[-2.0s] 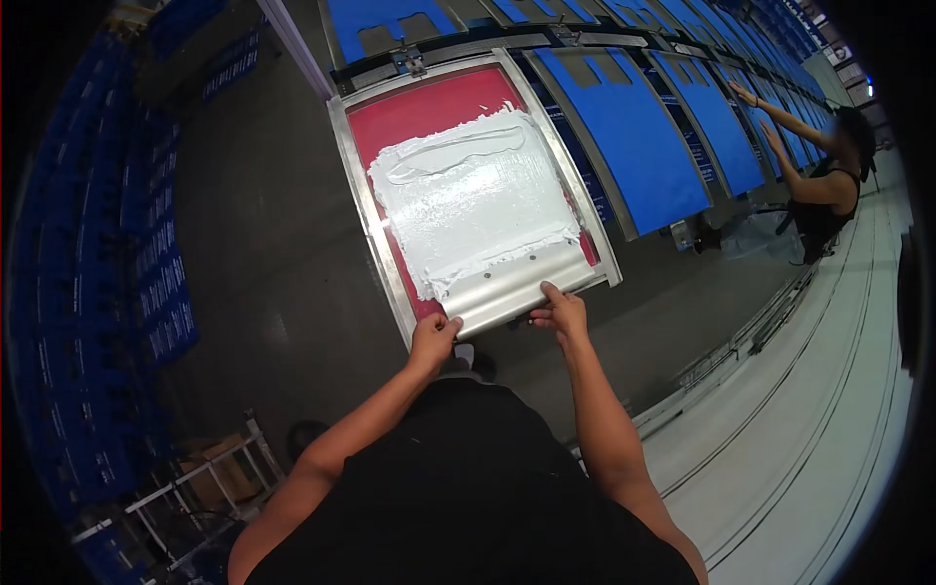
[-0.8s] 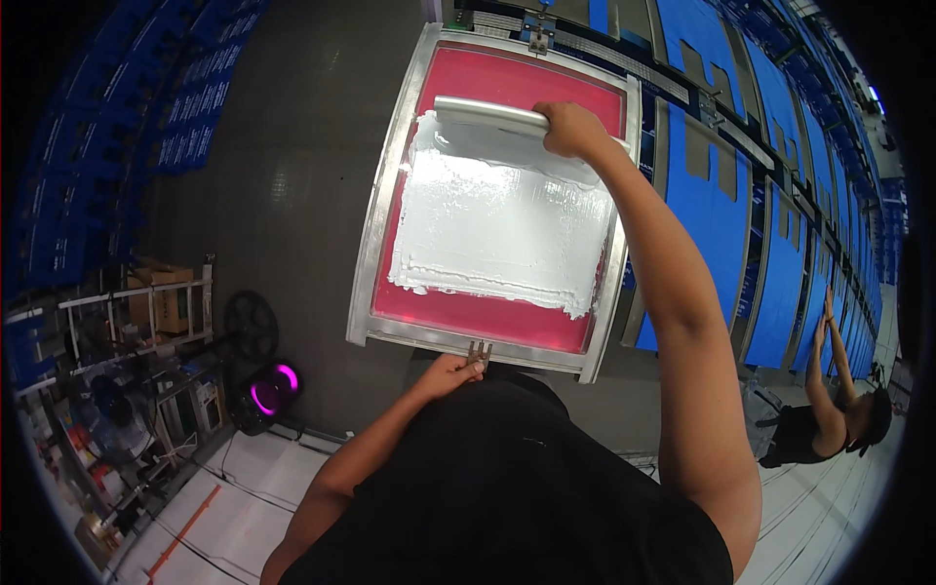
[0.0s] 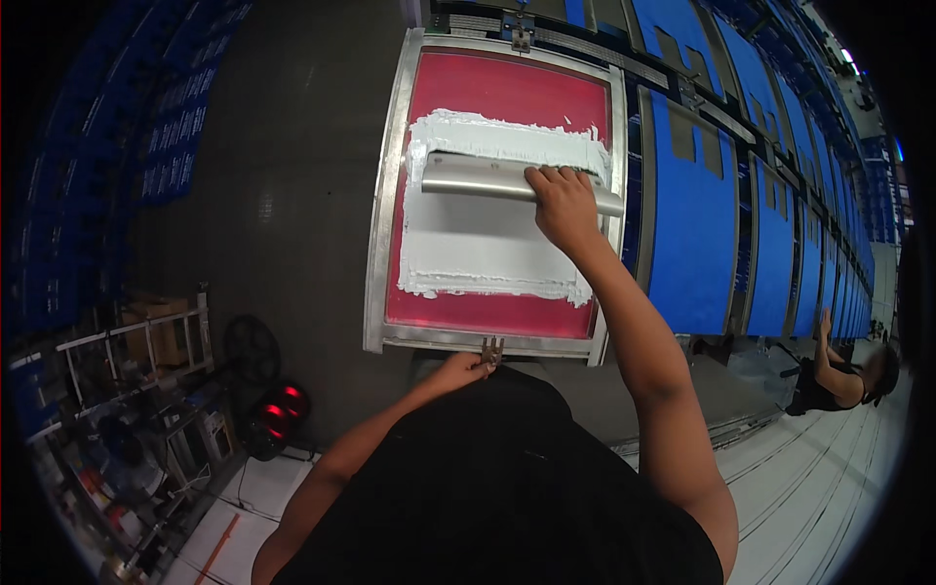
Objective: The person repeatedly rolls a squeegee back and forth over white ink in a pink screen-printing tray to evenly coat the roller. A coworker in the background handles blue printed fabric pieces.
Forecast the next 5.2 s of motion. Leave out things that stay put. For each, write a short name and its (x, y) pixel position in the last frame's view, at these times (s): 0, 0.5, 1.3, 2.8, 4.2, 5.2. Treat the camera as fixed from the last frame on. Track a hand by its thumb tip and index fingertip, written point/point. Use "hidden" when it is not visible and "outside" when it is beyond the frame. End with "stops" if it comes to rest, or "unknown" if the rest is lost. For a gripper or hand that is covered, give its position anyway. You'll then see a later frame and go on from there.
metal-handled squeegee: (518, 180) (521, 122) (506, 303) (505, 283) (518, 150) (515, 169)
left hand: (492, 366)/(484, 375) (456, 114)/(456, 91) (436, 308)/(438, 295) (435, 277)/(447, 267) (463, 149)/(458, 131) (505, 365)/(500, 385)
right hand: (547, 192)/(535, 181) (591, 134)/(576, 119) (573, 320)/(563, 300) (573, 293)/(561, 280) (589, 168)/(571, 150) (569, 186)/(547, 166)

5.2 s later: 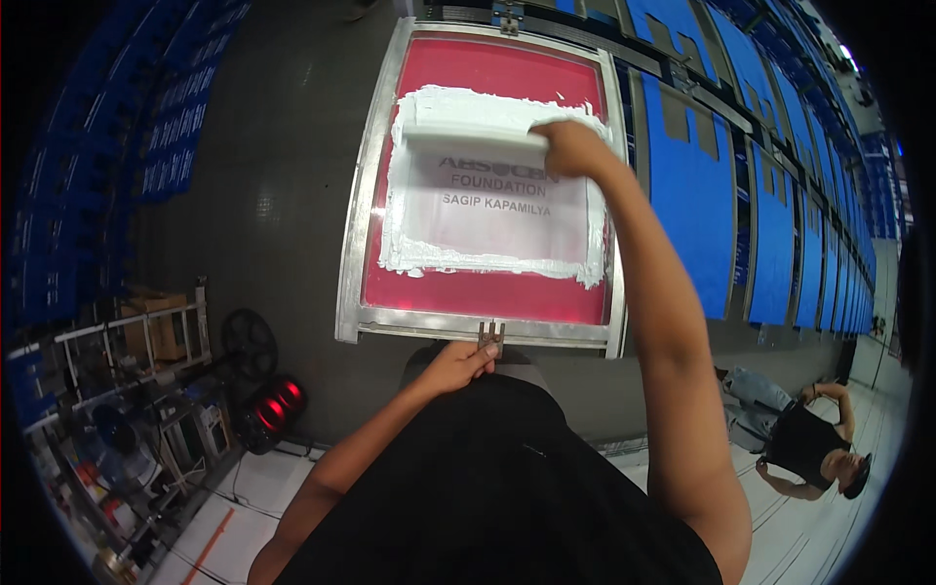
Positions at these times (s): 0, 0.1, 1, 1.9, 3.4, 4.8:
metal-handled squeegee: (499, 145) (493, 209) (498, 133) (483, 238) (504, 127) (492, 105)
left hand: (494, 346)/(490, 369) (495, 344)/(495, 364) (482, 350)/(474, 369) (410, 252)/(417, 230) (442, 131)/(436, 118) (490, 351)/(486, 374)
right hand: (554, 159)/(532, 141) (554, 220)/(528, 200) (543, 140)/(528, 130) (569, 250)/(553, 234) (584, 151)/(566, 137) (546, 113)/(525, 92)

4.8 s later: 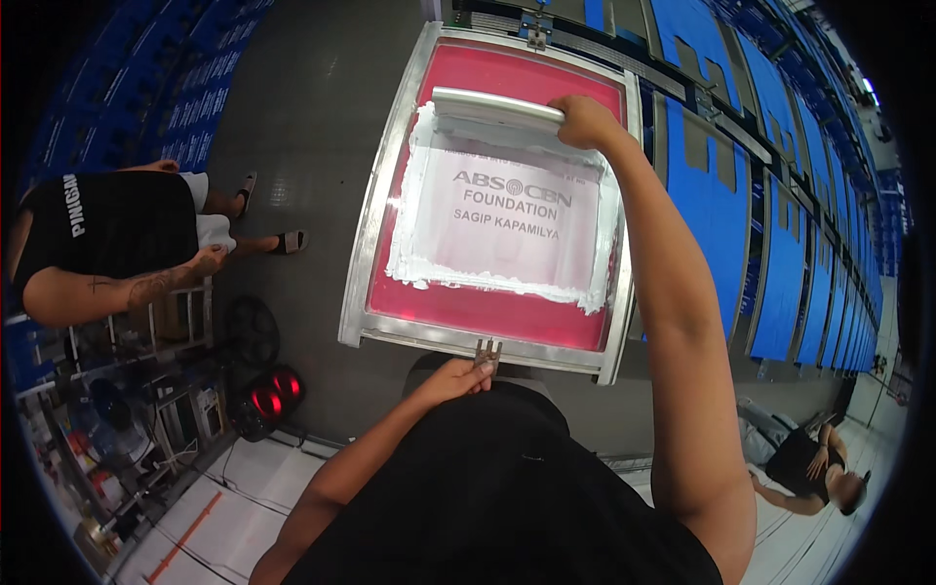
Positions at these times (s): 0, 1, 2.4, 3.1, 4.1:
metal-handled squeegee: (515, 120) (516, 245) (536, 228) (530, 235) (522, 214)
pink printing screen with aluminum frame: (500, 195) (522, 197) (522, 202) (520, 207) (528, 192)
left hand: (492, 366)/(487, 388) (412, 283)/(402, 289) (387, 226)/(381, 215) (387, 221)/(381, 213) (446, 222)/(455, 197)
right hand: (569, 132)/(549, 109) (591, 273)/(593, 257) (616, 261)/(620, 243) (609, 257)/(612, 241) (595, 241)/(585, 223)

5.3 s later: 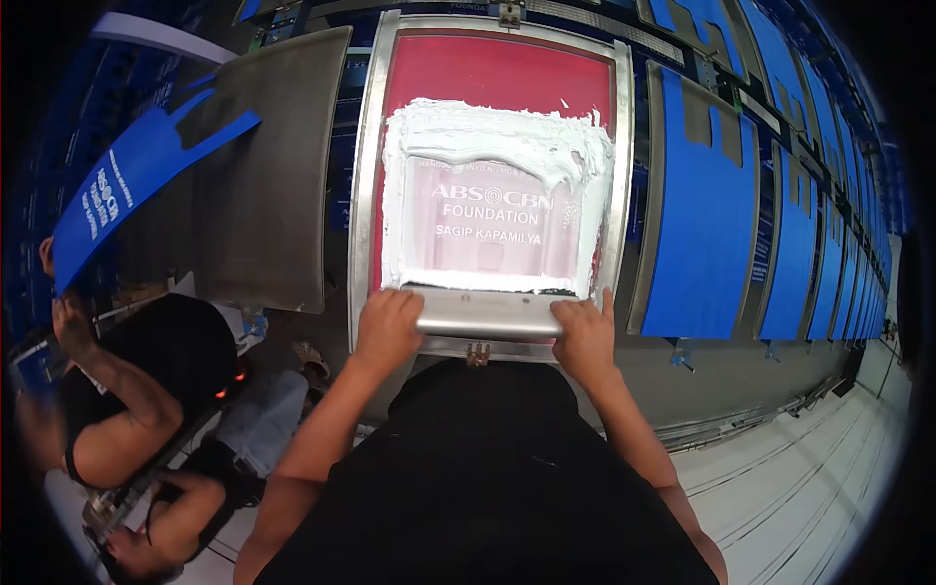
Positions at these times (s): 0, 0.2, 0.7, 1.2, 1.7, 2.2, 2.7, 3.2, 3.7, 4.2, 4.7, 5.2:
metal-handled squeegee: (487, 313) (493, 177) (490, 242) (488, 298) (493, 102) (489, 99) (491, 325) (494, 254) (532, 254) (706, 277) (699, 265) (699, 275)
pink printing screen with aluminum frame: (493, 186) (493, 186) (493, 186) (493, 186) (493, 186) (489, 189) (493, 193) (496, 186) (528, 186) (695, 230) (686, 238) (689, 229)
left hand: (411, 310)/(419, 294) (421, 184)/(419, 172) (413, 244)/(418, 230) (409, 285)/(416, 270) (409, 174)/(386, 156) (485, 368)/(484, 384) (490, 364)/(489, 380) (437, 335)/(419, 338) (365, 274)/(358, 254) (607, 285)/(588, 266) (604, 270)/(584, 254) (611, 279)/(593, 258)
right hand: (569, 319)/(555, 295) (580, 200)/(566, 179) (573, 256)/(561, 233) (572, 300)/(556, 282) (600, 128)/(575, 103) (557, 115)/(534, 88) (539, 340)/(523, 319) (577, 278)/(583, 252) (632, 274)/(632, 256) (751, 296)/(749, 280) (748, 285)/(745, 269) (746, 295)/(744, 278)

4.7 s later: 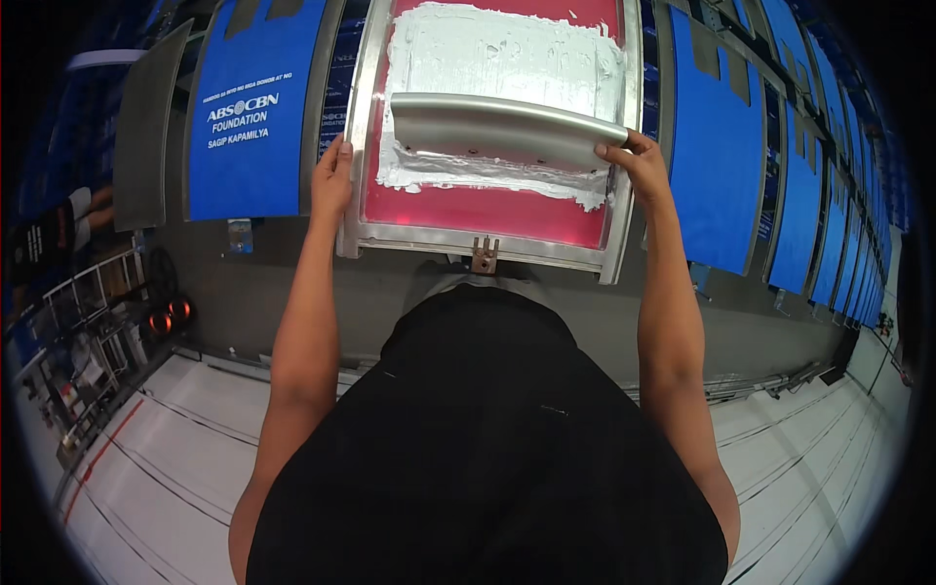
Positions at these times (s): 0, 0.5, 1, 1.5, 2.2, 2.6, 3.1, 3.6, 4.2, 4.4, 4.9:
metal-handled squeegee: (509, 129) (510, 140) (510, 112) (495, 201) (502, 67) (504, 81) (501, 122) (501, 165) (498, 188) (510, 58) (502, 20)
left hand: (348, 142)/(346, 136) (362, 151)/(350, 136) (421, 107)/(426, 90) (411, 210)/(415, 184) (427, 82)/(421, 68) (429, 88)/(426, 76) (421, 126)/(426, 108) (419, 160)/(426, 143) (416, 178)/(423, 162) (437, 64)/(431, 53) (475, 270)/(457, 283)
right hand: (601, 151)/(601, 135) (601, 164)/(601, 146) (605, 140)/(593, 123) (591, 224)/(577, 198) (598, 100)/(578, 78) (590, 110)/(576, 92) (588, 144)/(574, 124) (586, 179)/(574, 160) (585, 203)/(570, 179) (590, 93)/(577, 74) (595, 38)/(580, 17)

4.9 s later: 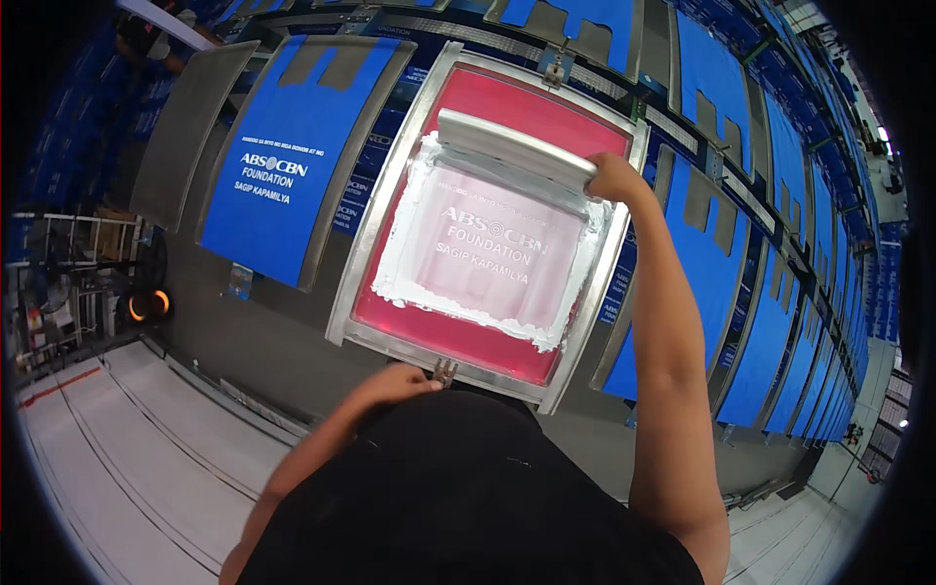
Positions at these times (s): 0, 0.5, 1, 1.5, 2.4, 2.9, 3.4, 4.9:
metal-handled squeegee: (518, 154) (521, 186) (470, 310) (475, 315) (464, 332) (495, 229) (476, 292) (519, 146)
left hand: (437, 380)/(420, 386) (457, 391)/(444, 409) (448, 373)/(434, 393) (418, 330)/(404, 303) (394, 321)/(401, 304) (429, 217)/(435, 205) (407, 270)/(421, 258) (450, 384)/(444, 401)
right hand: (596, 188)/(588, 163) (563, 228)/(552, 198) (523, 335)/(518, 317) (540, 347)/(536, 330) (539, 361)/(531, 341) (562, 262)/(556, 241) (544, 319)/(539, 301) (575, 171)/(561, 146)

